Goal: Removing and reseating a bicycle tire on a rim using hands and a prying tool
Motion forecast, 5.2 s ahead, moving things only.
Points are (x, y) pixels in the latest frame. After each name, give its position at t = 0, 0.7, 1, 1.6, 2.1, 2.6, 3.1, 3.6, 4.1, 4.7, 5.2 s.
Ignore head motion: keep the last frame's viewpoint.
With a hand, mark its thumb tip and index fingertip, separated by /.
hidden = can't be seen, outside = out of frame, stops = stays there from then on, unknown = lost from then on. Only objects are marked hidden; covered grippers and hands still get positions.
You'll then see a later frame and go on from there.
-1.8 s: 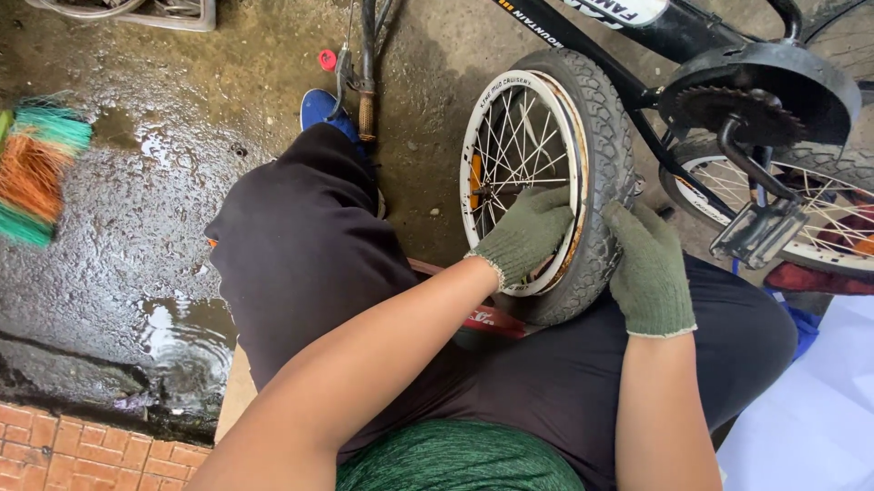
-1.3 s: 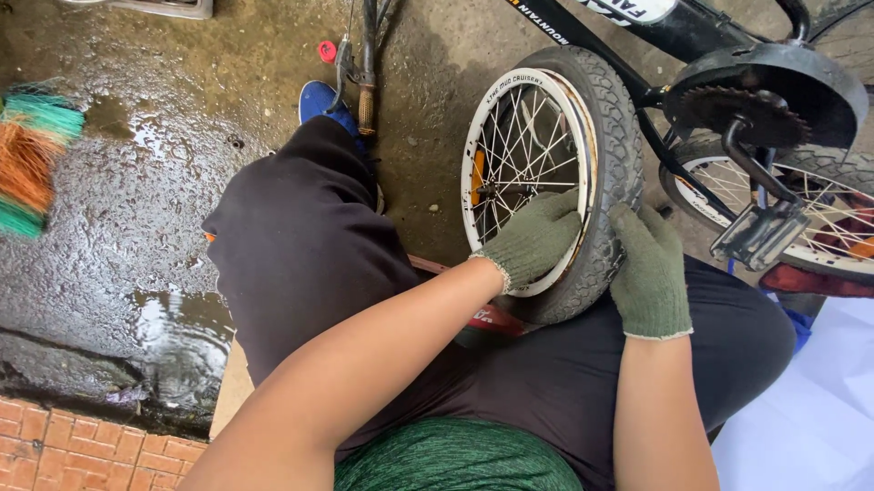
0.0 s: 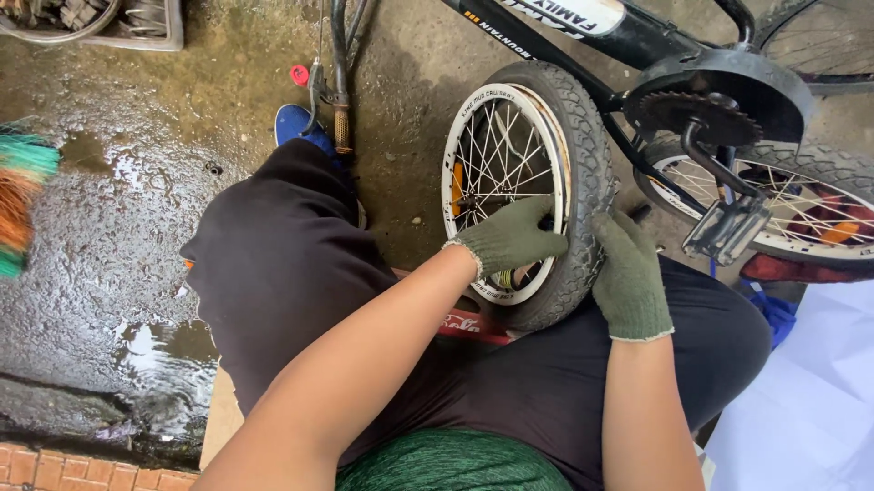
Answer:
white spoked bicycle rim: (503, 194) (508, 192) (510, 195) (512, 195) (514, 201) (496, 185) (487, 184) (490, 183) (494, 187) (477, 187) (494, 187)
black treaded bicycle tire: (567, 195) (573, 196) (576, 199) (575, 206) (573, 212) (553, 183) (553, 174) (547, 174) (549, 182) (522, 178) (523, 187)
left hand: (576, 249)/(567, 229) (581, 241)/(563, 234) (583, 242)/(564, 235) (574, 229)/(555, 225) (571, 242)/(551, 231) (533, 244)/(538, 234) (537, 229)/(554, 216) (549, 229)/(551, 205) (549, 237)/(552, 215) (551, 207)/(536, 204) (547, 211)/(526, 216)
right hand: (591, 208)/(601, 201) (575, 233)/(587, 216) (581, 234)/(589, 221) (551, 249)/(591, 207) (558, 242)/(584, 218) (537, 245)/(572, 207) (546, 238)/(572, 207) (538, 236)/(574, 196) (549, 235)/(583, 188) (538, 220)/(558, 186) (525, 229)/(528, 199)

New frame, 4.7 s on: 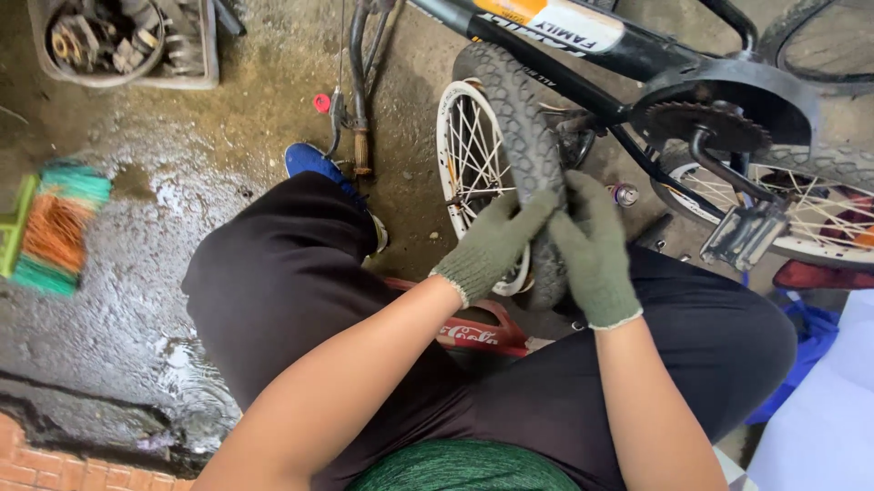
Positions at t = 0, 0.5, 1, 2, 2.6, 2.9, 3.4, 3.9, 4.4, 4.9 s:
white spoked bicycle rim: (481, 184) (496, 183) (499, 176) (489, 197) (521, 220) (585, 231) (693, 49) (699, 54) (746, 41) (772, 92)
black treaded bicycle tire: (526, 170) (527, 180) (538, 158) (527, 192) (506, 224) (565, 228) (558, 90) (696, 69) (760, 52) (772, 76)
left hand: (555, 199)/(544, 195) (551, 204)/(534, 209) (539, 164)/(541, 187) (568, 222)/(547, 224) (509, 367)/(513, 283) outside/(507, 339) (410, 249)/(497, 153) outside/(463, 3) outside outside
right hand: (546, 213)/(566, 174) (531, 223)/(536, 191) (516, 220)/(558, 172) (510, 257)/(546, 206) (497, 233)/(520, 151) (473, 211)/(512, 134) (717, 36)/outside (667, 24)/outside (707, 15)/outside (784, 65)/(781, 14)

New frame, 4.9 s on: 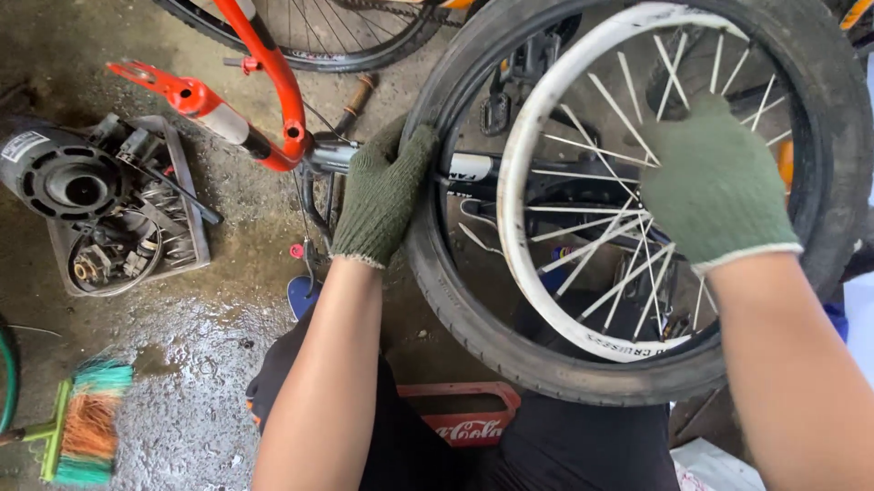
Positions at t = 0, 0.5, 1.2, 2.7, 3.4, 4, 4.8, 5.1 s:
white spoked bicycle rim: (655, 184) (651, 186) (647, 191) (629, 183) (635, 186) (637, 186) (640, 193) (645, 190)
black treaded bicycle tire: (635, 191) (655, 193) (649, 202) (646, 191) (640, 195) (637, 197) (638, 203) (643, 202)
left hand: (427, 139)/(424, 121) (460, 137)/(453, 120) (459, 134)/(448, 120) (453, 141)/(439, 107) (460, 143)/(439, 102) (459, 146)/(443, 100) (456, 178)/(443, 101) (456, 233)/(426, 137)
right hand: (656, 165)/(646, 123) (636, 160)/(652, 122) (616, 161)/(648, 159) (553, 168)/(570, 144) (564, 175)/(582, 144) (566, 176)/(588, 149) (573, 179)/(600, 150) (576, 174)/(600, 147)

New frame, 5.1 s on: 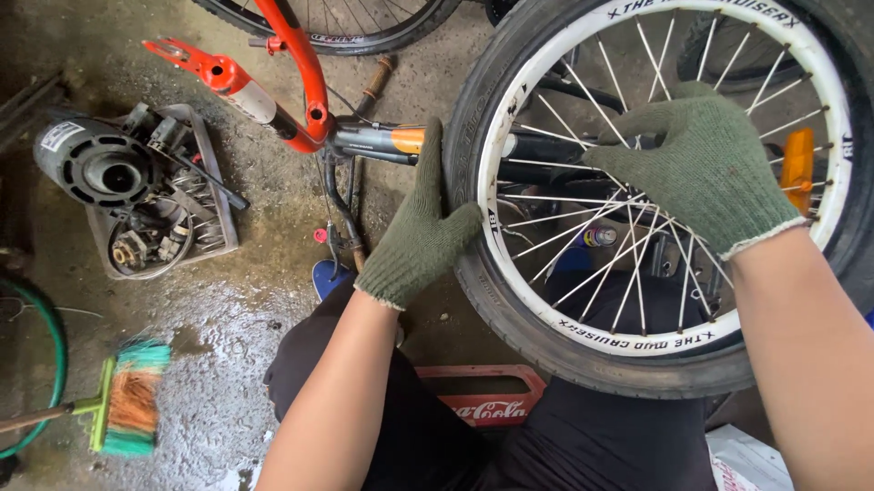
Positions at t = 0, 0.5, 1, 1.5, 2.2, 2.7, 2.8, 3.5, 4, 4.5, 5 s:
white spoked bicycle rim: (664, 173) (659, 168) (649, 169) (632, 169) (622, 175) (616, 169) (616, 165) (585, 165) (567, 154) (573, 163) (569, 150)
black treaded bicycle tire: (661, 184) (655, 182) (652, 180) (640, 179) (632, 178) (626, 171) (627, 166) (595, 166) (578, 154) (582, 163) (587, 150)
left hand: (468, 222)/(436, 125) (463, 205)/(438, 115) (485, 200)/(432, 113) (450, 146)/(449, 132) (465, 163)/(441, 134) (454, 161)/(425, 129) (457, 159)/(424, 129) (418, 153)/(400, 134) (359, 154)/(395, 152) (371, 162)/(400, 153) (391, 179)/(373, 153)
right hand: (590, 159)/(616, 130) (588, 153)/(619, 123) (579, 152)/(598, 124) (558, 154)/(582, 123) (719, 121)/(783, 57) (796, 187)/(828, 161) (781, 192)/(822, 171) (765, 183)/(788, 169) (727, 173)/(746, 157) (726, 185)/(750, 171) (738, 206)/(775, 169)

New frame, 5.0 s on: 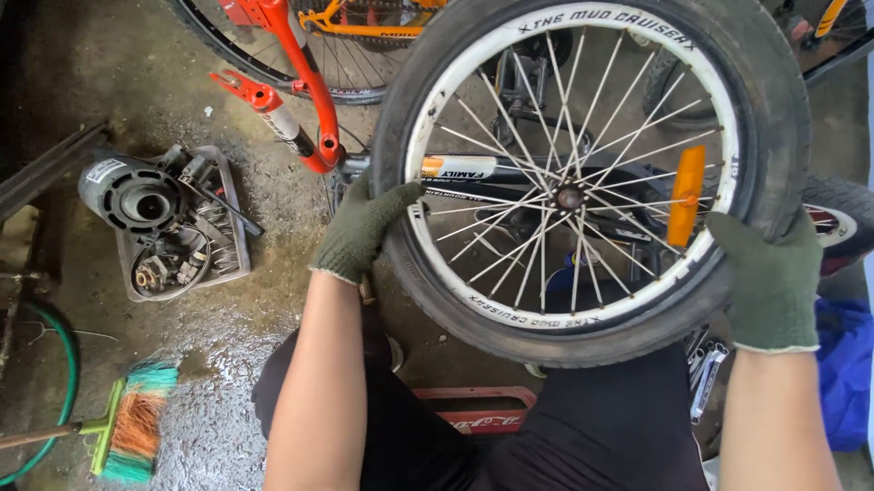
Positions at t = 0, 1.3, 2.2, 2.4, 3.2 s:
white spoked bicycle rim: (569, 175) (435, 273) (442, 254) (407, 254) (474, 285)
black treaded bicycle tire: (584, 175) (432, 252) (437, 251) (411, 227) (479, 264)
left hand: (415, 193)/(399, 174) (345, 266)/(330, 211) (366, 266)/(372, 225) (333, 258)/(337, 217) (425, 284)/(430, 234)
right hand: (723, 228)/(755, 197) (541, 290)/(548, 237) (584, 348)/(582, 296) (777, 325)/(774, 290) (658, 352)/(665, 344)

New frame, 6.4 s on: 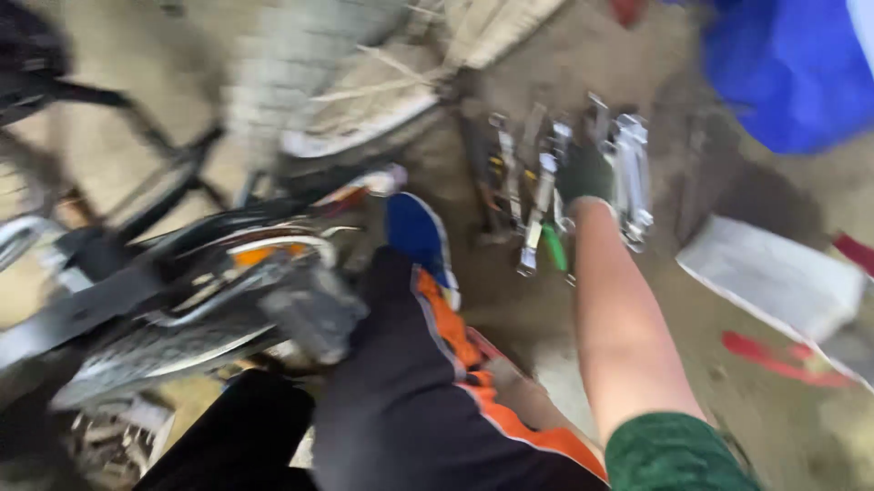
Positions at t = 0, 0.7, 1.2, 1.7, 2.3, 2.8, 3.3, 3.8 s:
white spoked bicycle rim: hidden (195, 358) (223, 372) (219, 341) (210, 379) (235, 336) (267, 318) (217, 429)
black treaded bicycle tire: hidden (192, 335) (205, 355) (238, 358) (212, 339) (237, 432) (197, 487) (215, 484)
black and orange screwdriver: hidden (652, 251) hidden outside outside (89, 474) (151, 397) outside
right hand: (562, 171)/(571, 151) (692, 176)/(698, 165) (395, 461)/(364, 471) (182, 445)/(129, 427) (245, 360)/(215, 348) (279, 316)/(263, 280) (293, 280)/(286, 245) (269, 410)/(267, 388)

